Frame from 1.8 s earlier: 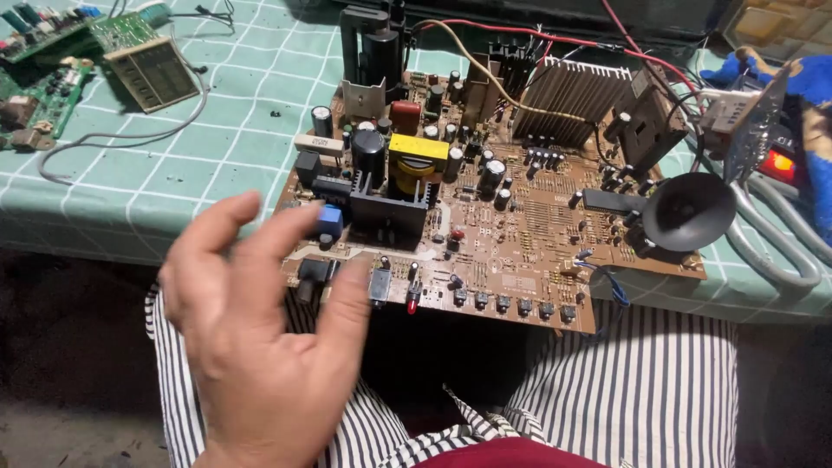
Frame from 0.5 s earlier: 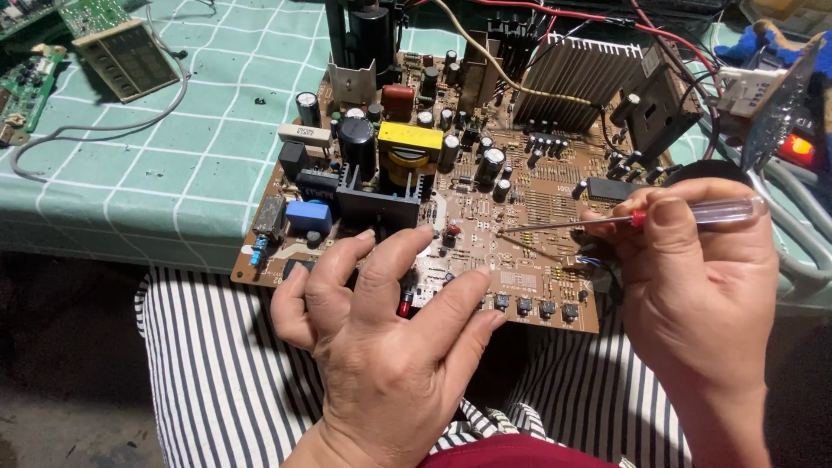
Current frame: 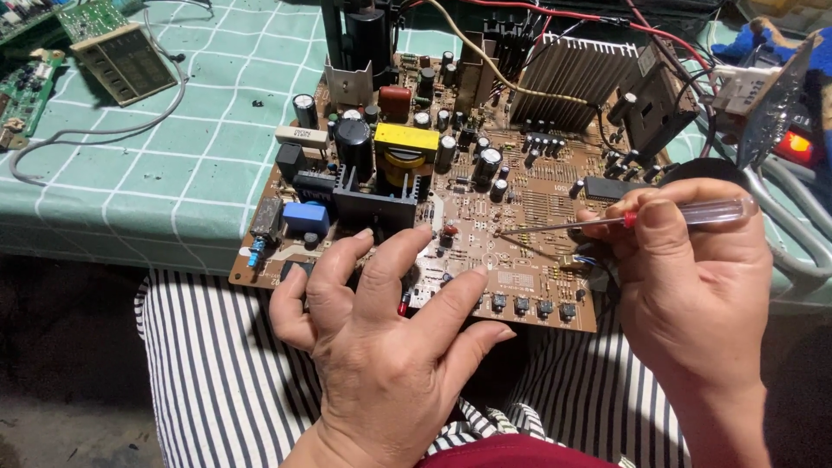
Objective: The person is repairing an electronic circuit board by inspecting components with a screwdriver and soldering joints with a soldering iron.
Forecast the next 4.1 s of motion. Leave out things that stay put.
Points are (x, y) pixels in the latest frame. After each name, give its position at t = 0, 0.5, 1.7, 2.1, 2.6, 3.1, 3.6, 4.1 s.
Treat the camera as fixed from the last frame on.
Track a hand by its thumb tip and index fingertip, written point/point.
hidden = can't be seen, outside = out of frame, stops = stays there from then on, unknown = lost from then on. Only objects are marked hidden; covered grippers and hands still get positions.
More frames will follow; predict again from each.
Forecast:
clear-handled screwdriver with red collar: (630, 220) (626, 227) (624, 226) (633, 218) (628, 216) (625, 224) (627, 216) (633, 192)
large brown circuit board: (471, 195) (472, 195) (487, 185) stops
left hand: (509, 321)/(479, 287) (506, 316)/(480, 288) (469, 240)/(494, 230) (461, 243)/(487, 236) (457, 240)/(484, 235) (461, 238)/(489, 229) (465, 236)/(488, 226) (461, 260)/(472, 264)
right hand: (652, 203)/(652, 202) (644, 214)/(655, 212) (634, 219)/(644, 213) (644, 213)/(645, 209) (638, 204)/(648, 201) (628, 214)/(643, 210) (632, 204)/(643, 204) (651, 167)/(647, 182)

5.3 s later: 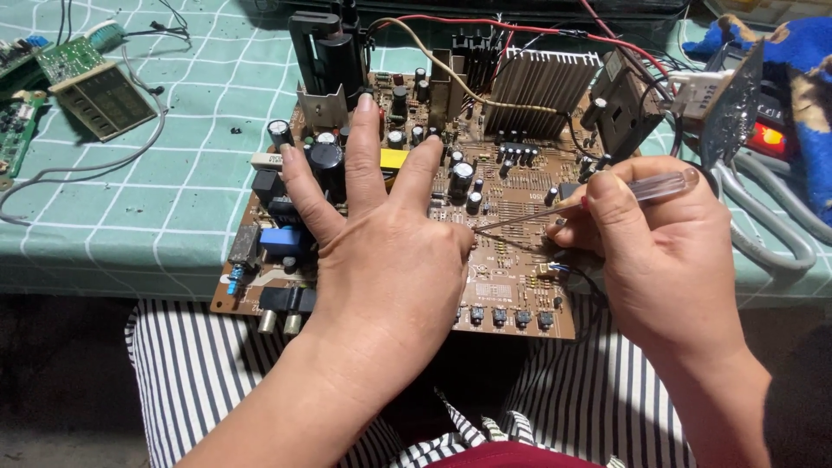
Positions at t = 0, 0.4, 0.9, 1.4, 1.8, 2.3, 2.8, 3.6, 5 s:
clear-handled screwdriver with red collar: (585, 203) (585, 202) (585, 204) (590, 200) (596, 204) (597, 203) (596, 206) (610, 154) (600, 167)
left hand: (440, 273)/(461, 269) (442, 274)/(460, 270) (436, 276)/(458, 268) (420, 270)/(449, 256) (435, 164)/(453, 180) (460, 161)/(455, 179) (489, 182)/(464, 166) (500, 194)/(452, 184) (479, 177)/(454, 180)
right hand: (598, 176)/(596, 194) (598, 174)/(594, 196) (601, 180)/(599, 193) (603, 178)/(601, 189) (612, 177)/(608, 191) (614, 178)/(613, 190) (612, 177)/(612, 189) (615, 123)/(629, 135) (606, 150)/(617, 150)

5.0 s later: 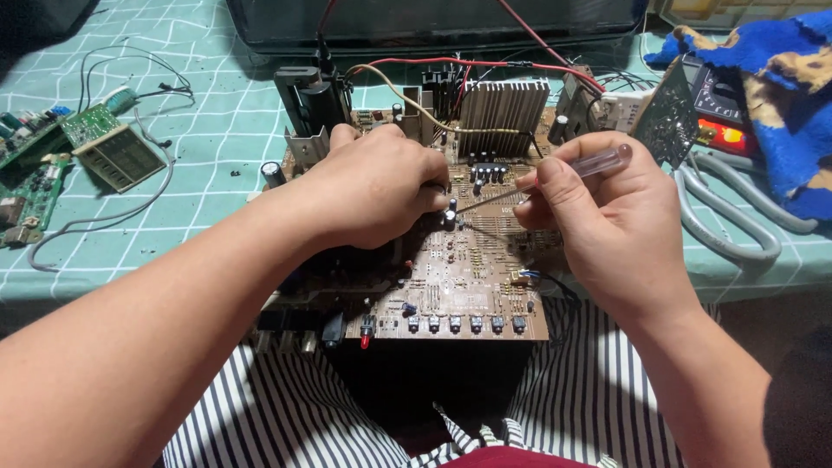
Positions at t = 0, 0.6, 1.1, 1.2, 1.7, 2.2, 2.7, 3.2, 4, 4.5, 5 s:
clear-handled screwdriver with red collar: (542, 181) (537, 185) (539, 185) (539, 185) (536, 181) (532, 182) (535, 181) (549, 167) (426, 178) (423, 182) (421, 183)
large brown circuit board: (430, 225) (429, 224) (429, 228) (430, 226) (430, 226) (427, 226) (427, 228) (422, 227) (412, 226) (422, 224) (410, 227)
left hand: (444, 197)/(424, 201) (441, 204)/(423, 194) (442, 208)/(414, 196) (441, 205)/(412, 198) (446, 207)/(424, 194) (447, 206)/(430, 194) (448, 209)/(431, 199) (374, 124)/(378, 136) (318, 170)/(336, 159) (298, 173)/(324, 143) (297, 171)/(324, 141)
right hand: (544, 165)/(555, 164) (537, 167)/(549, 165) (539, 165)/(552, 167) (539, 162)/(551, 164) (536, 161)/(547, 163) (535, 160)/(544, 166) (536, 160)/(539, 171) (561, 139)/(568, 143) (392, 199)/(464, 203) (413, 207)/(462, 193) (396, 181)/(439, 181)

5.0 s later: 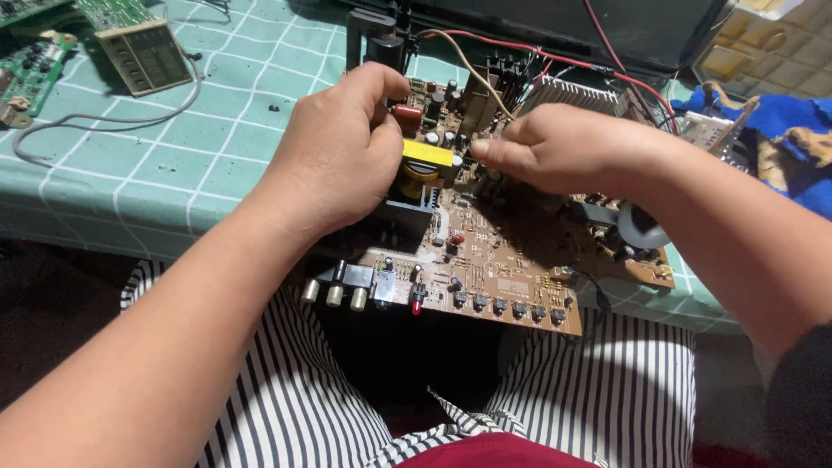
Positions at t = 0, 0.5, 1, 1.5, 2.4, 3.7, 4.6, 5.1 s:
clear-handled screwdriver with red collar: (482, 165) (479, 165) (480, 165) (480, 165) (629, 132) (576, 146) (597, 146) (529, 187)
left hand: (381, 121)/(411, 97) (382, 120)/(409, 101) (385, 120)/(410, 99) (382, 122)/(408, 99) (463, 165)/(492, 186) (497, 172)/(503, 184) stops
right hand: (469, 157)/(497, 168) (468, 189)/(518, 182) (472, 173)/(493, 172) (471, 188)/(517, 181) (677, 60)/(646, 106) (598, 104)/(580, 132) (579, 154)/(572, 159) (506, 208)/(508, 195)

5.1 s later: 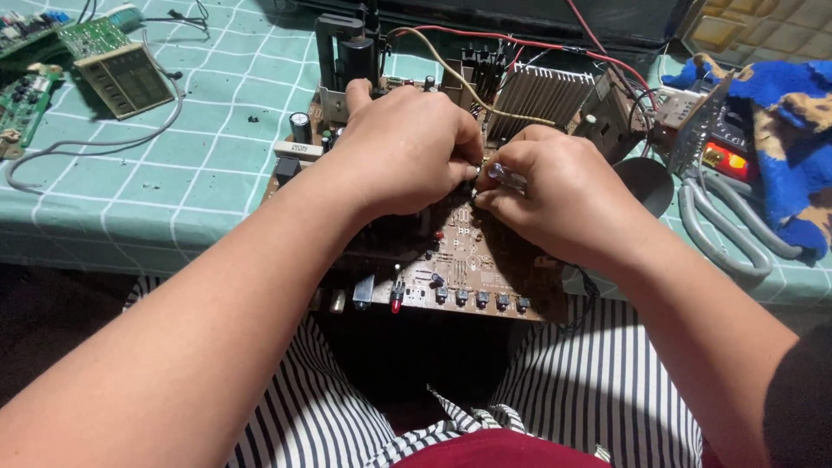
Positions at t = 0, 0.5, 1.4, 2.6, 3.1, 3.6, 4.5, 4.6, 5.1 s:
clear-handled screwdriver with red collar: (507, 178) (498, 186) (487, 184) (741, 123) hidden hidden hidden hidden (496, 177)
small wired circuit board with white socket: (694, 122) (694, 122) (694, 122) (701, 114) (717, 66) (735, 15) (688, 59) (679, 70) (673, 69)
left hand: (473, 172)/(476, 176) (473, 171)/(475, 175) (471, 167)/(475, 167) (474, 170)/(479, 178) (466, 170)/(471, 165) (471, 171)/(478, 178) (331, 68)/(342, 75) (318, 98)/(329, 101) (365, 179)/(365, 171)
right hand: (486, 201)/(487, 188) (481, 198)/(497, 194) (482, 201)/(490, 182) (659, 149)/(704, 88) unknown

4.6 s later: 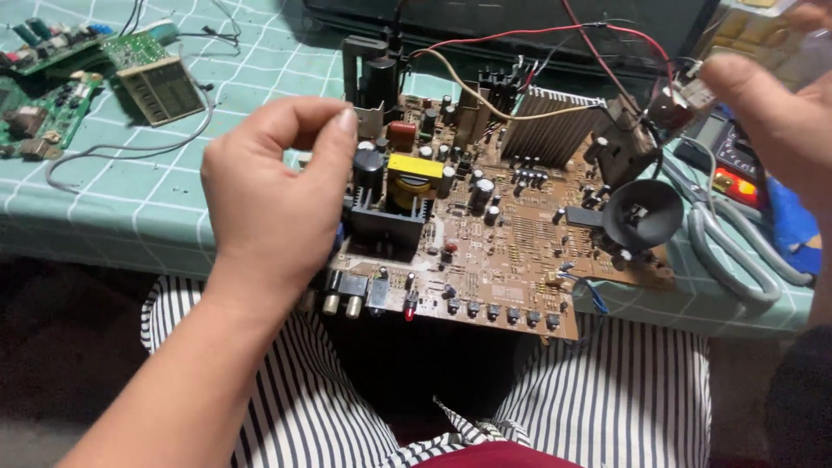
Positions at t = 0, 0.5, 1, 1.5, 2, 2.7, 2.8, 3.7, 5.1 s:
clear-handled screwdriver with red collar: hidden (506, 193) (466, 217) (440, 216) (443, 212) (446, 210) (443, 213) (448, 220) (448, 224)
left hand: (343, 115)/(352, 118) (383, 191)/(382, 183) (370, 225)/(343, 175) (345, 256)/(284, 194) (345, 256)/(295, 195) (347, 252)/(293, 195) (345, 253)/(294, 195) (334, 209)/(339, 195) (307, 153)/(310, 154)
right hand: (718, 61)/(781, 14) (457, 200)/(450, 187) (420, 235)/(430, 203) (398, 228)/(400, 195) (407, 224)/(412, 193) (410, 228)/(424, 194) (408, 229)/(424, 194) stops

